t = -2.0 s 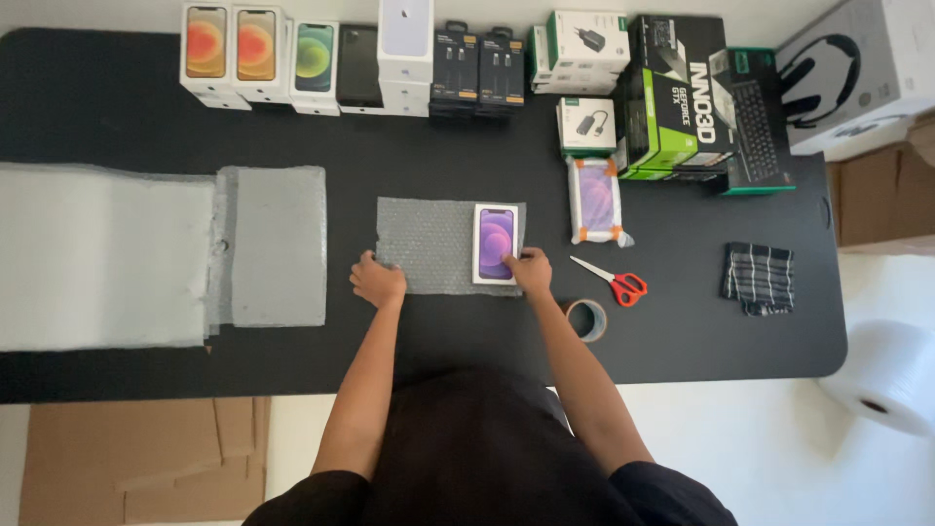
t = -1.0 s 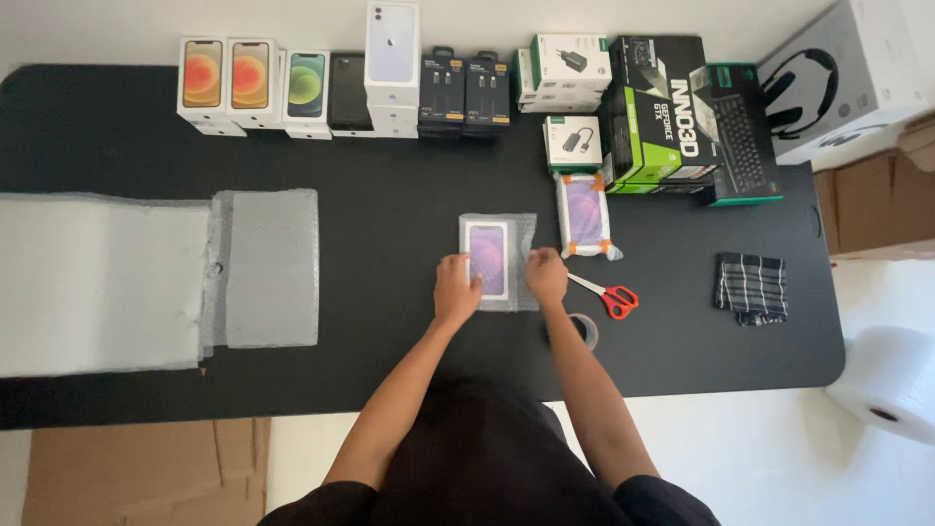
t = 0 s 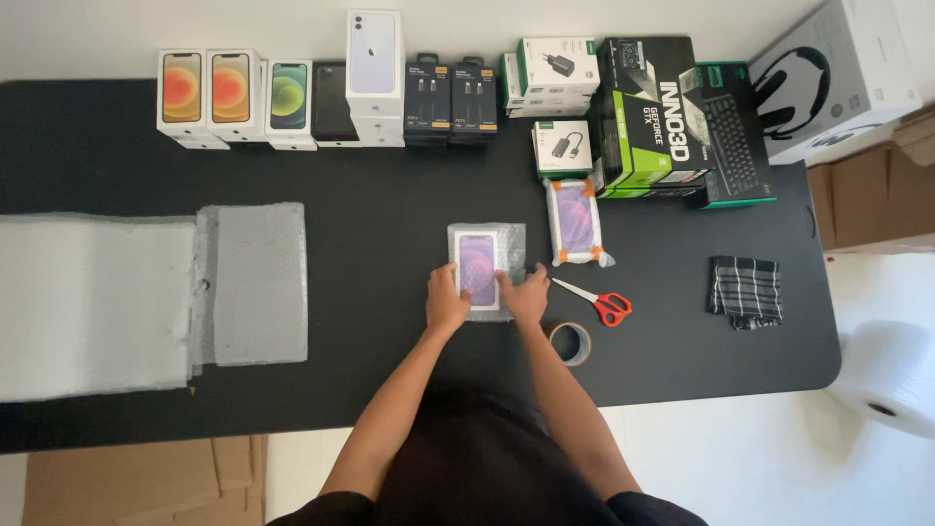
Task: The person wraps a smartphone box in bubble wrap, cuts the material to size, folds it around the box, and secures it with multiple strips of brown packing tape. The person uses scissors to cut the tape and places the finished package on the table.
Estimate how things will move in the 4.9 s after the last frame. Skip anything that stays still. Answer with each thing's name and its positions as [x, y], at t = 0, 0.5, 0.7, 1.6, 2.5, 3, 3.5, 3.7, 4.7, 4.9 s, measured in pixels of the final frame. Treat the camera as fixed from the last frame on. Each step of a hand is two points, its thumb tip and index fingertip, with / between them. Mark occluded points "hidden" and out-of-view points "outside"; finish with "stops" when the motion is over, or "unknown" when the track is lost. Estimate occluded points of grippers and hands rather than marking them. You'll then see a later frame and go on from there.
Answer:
purple smartphone box: [476, 270] [476, 270] [476, 271] [471, 275] [469, 280] [469, 297] stops
bubble wrap sheet: [486, 272] [488, 272] [488, 271] [481, 276] [473, 279] [470, 290] stops
left hand: [468, 293]/[455, 268] [468, 296]/[456, 269] [468, 296]/[456, 269] [457, 271]/[450, 267] [447, 273]/[421, 264] [422, 289]/[423, 284] [430, 282]/[428, 280] [429, 281]/[427, 278] [455, 264]/[456, 258] [456, 273]/[457, 254]
right hand: [501, 272]/[541, 265] [493, 275]/[505, 273] [499, 277]/[505, 271] [482, 280]/[495, 277] [487, 263]/[494, 270] [469, 267]/[471, 259] [530, 286]/[545, 284] [515, 295]/[533, 295] [477, 267]/[476, 264] [478, 265]/[475, 261]

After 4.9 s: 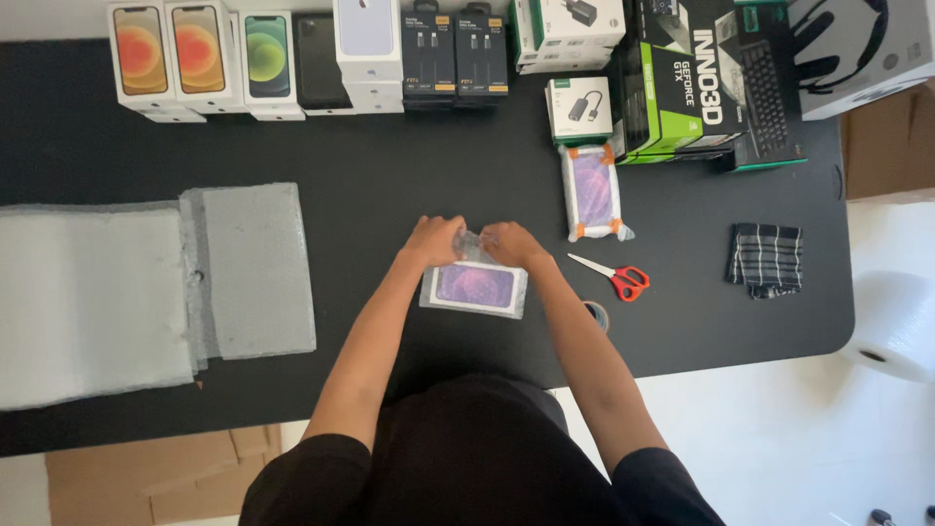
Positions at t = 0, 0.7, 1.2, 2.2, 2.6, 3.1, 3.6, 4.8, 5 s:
purple smartphone box: [475, 285] [478, 285] [476, 287] [471, 297] [473, 304] [473, 301] [465, 287] [460, 302] [460, 303]
bubble wrap sheet: [475, 276] [478, 277] [476, 280] [471, 297] [473, 304] [473, 300] [465, 287] [460, 302] [460, 303]
left hand: [462, 256]/[461, 235] [467, 253]/[466, 247] [465, 251]/[465, 243] [450, 288]/[452, 281] [449, 301]/[451, 298] [450, 295]/[451, 286] [442, 289]/[444, 281] [432, 319]/[436, 306] [433, 312]/[437, 306]
right hand: [484, 245]/[481, 240] [485, 256]/[482, 249] [484, 258]/[482, 248] [487, 298]/[484, 283] [492, 307]/[486, 301] [488, 297]/[484, 286] [486, 283]/[480, 276] [483, 318]/[483, 313] [483, 317]/[484, 311]

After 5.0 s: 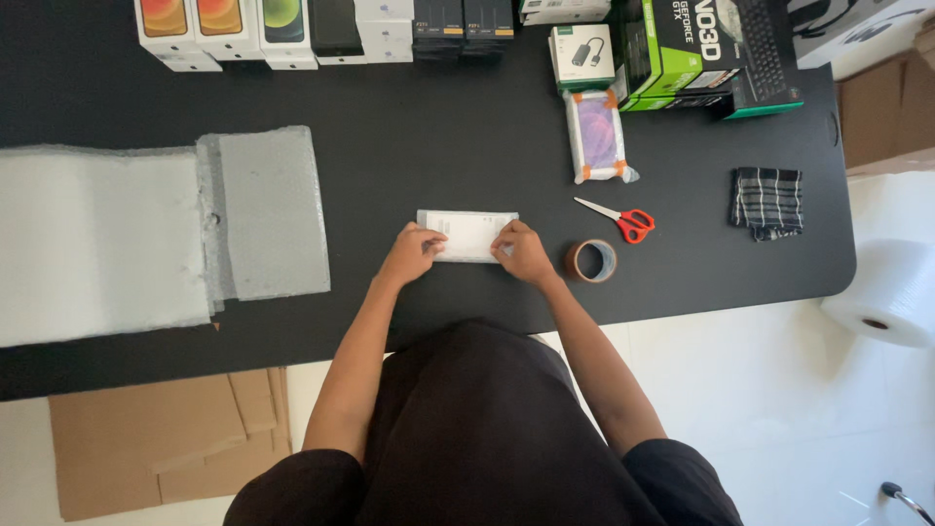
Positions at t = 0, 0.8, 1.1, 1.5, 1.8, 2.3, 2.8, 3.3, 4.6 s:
purple smartphone box: [467, 237] [487, 226] [495, 234] [488, 243] [487, 238] [474, 208] [481, 207] [476, 215] [464, 222]
bubble wrap sheet: [467, 237] [487, 227] [495, 234] [488, 244] [487, 239] [474, 208] [478, 208] [474, 215] [459, 212]
roll of brown packing tape: [592, 262] [592, 262] [592, 262] [592, 262] [592, 262] [592, 262] [592, 262] [564, 230] [514, 191]
left hand: [441, 247]/[446, 241] [457, 236]/[451, 236] [464, 234]/[468, 227] [472, 234]/[477, 230] [492, 271]/[481, 231] [485, 238]/[490, 192] [498, 231]/[497, 192] [495, 236]/[494, 208] [497, 174]/[511, 156]
right hand: [491, 250]/[492, 244] [478, 256]/[512, 250] [474, 266]/[502, 277] [509, 251]/[500, 219] [509, 253]/[511, 222] [493, 237]/[497, 201] [545, 221]/[554, 190] [579, 231]/[580, 199] [518, 193]/[525, 163]

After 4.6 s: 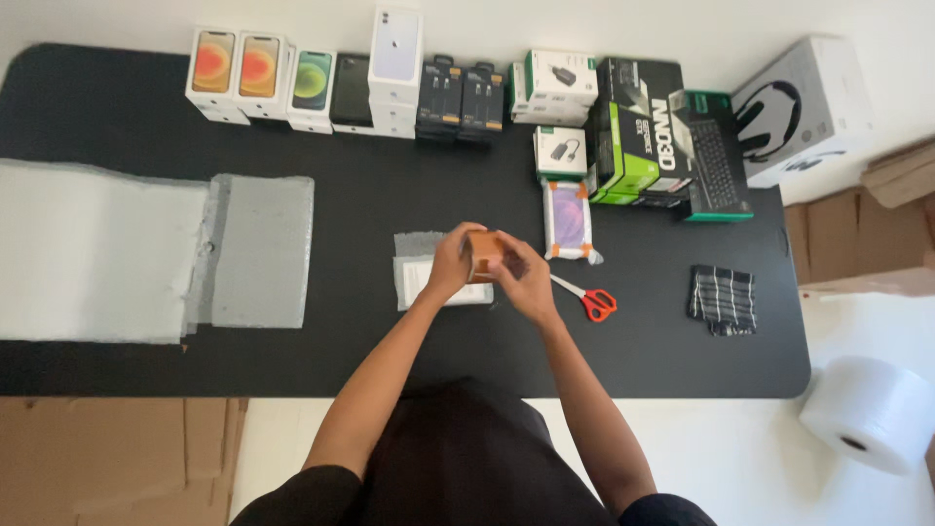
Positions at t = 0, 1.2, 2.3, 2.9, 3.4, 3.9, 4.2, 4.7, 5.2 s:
roll of brown packing tape: [486, 256] [472, 230] [442, 246] [422, 254] [449, 257] [492, 256] [515, 251] [548, 259] [593, 270]
left hand: [476, 241]/[490, 227] [451, 211]/[471, 200] [449, 226]/[452, 192] [456, 229]/[460, 223] [470, 225]/[471, 228] [487, 218]/[488, 224] [529, 227]/[517, 202] [545, 227]/[548, 228] [583, 259]/[585, 249]
right hand: [490, 258]/[499, 233] [474, 238]/[472, 237] [463, 218]/[471, 222] [459, 224]/[474, 194] [483, 226]/[484, 223] [514, 219]/[512, 222] [537, 218]/[533, 219] [557, 227]/[555, 230] [600, 249]/[603, 240]

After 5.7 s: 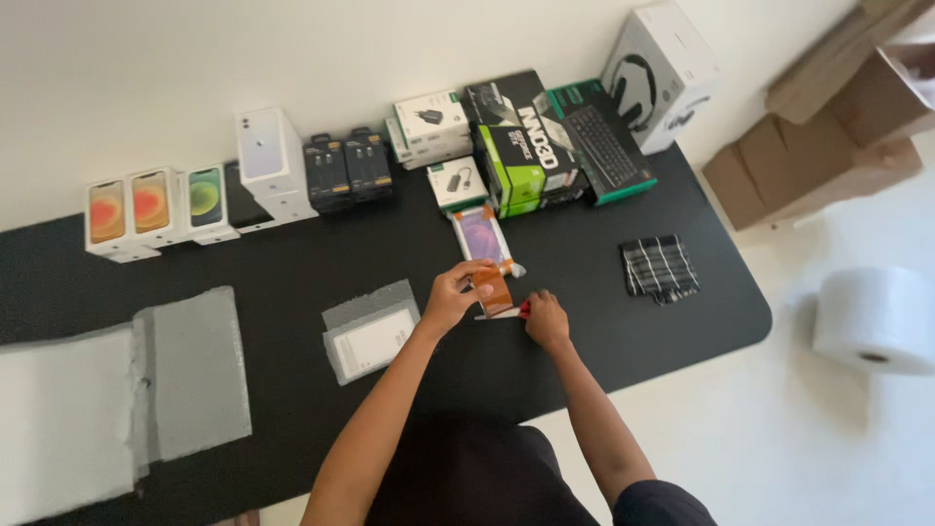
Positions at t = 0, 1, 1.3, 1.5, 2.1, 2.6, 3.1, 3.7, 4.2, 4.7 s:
roll of brown packing tape: [492, 291] [392, 299] [382, 306] [400, 308] [423, 319] [434, 313] [435, 310] [443, 317] [460, 333] hidden
red-handled scissors: [519, 311] [452, 276] [436, 277] [442, 286] [469, 299] [472, 294] [475, 292] [486, 298] [505, 305] [504, 301]
strip of brown tape: hidden hidden hidden hidden hidden hidden hidden [442, 280] [464, 283] hidden
left hand: [501, 289]/[494, 267] [392, 298]/[393, 271] [381, 305]/[386, 277] [401, 308]/[408, 281] [427, 317]/[434, 293] [438, 288]/[445, 283] [433, 277]/[440, 277] [439, 279]/[445, 280] [466, 302]/[467, 287] [502, 287]/[494, 263]
right hand: [533, 315]/[531, 300] [478, 301]/[465, 273] [462, 295]/[447, 273] [464, 310]/[452, 286] [488, 322]/[477, 298] [487, 316]/[481, 293] [488, 316]/[483, 293] [505, 319]/[499, 298] [507, 326]/[516, 318] [499, 319]/[513, 316]

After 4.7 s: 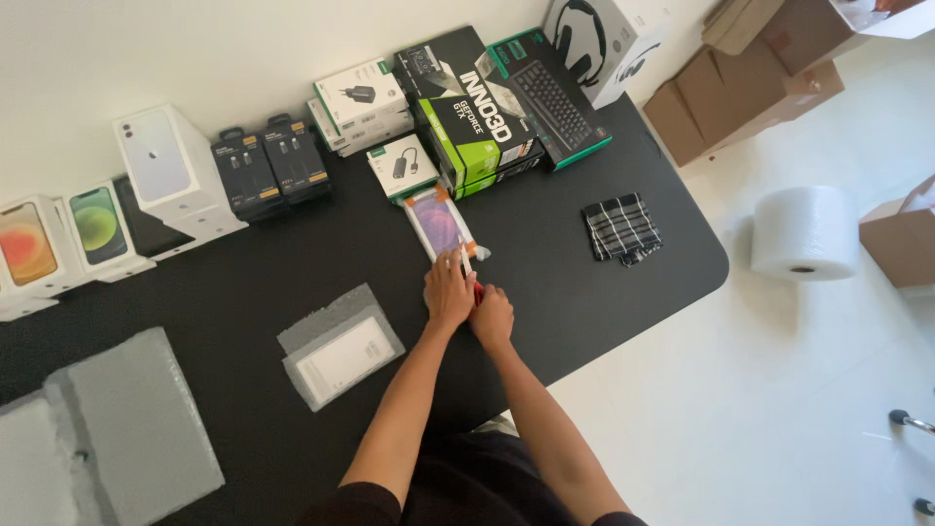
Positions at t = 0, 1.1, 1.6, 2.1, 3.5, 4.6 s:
strip of brown tape: hidden [363, 260] [332, 312] [327, 301] [342, 301] [327, 312]
left hand: [470, 272]/[457, 247] [344, 306]/[331, 280] [355, 351]/[341, 330] [329, 315]/[315, 294] [344, 323]/[351, 318] [346, 332]/[343, 327]
right hand: [471, 304]/[485, 297] [368, 259]/[369, 260] [371, 382]/[344, 310] [372, 376]/[339, 303] [373, 375]/[351, 306] [371, 381]/[339, 317]

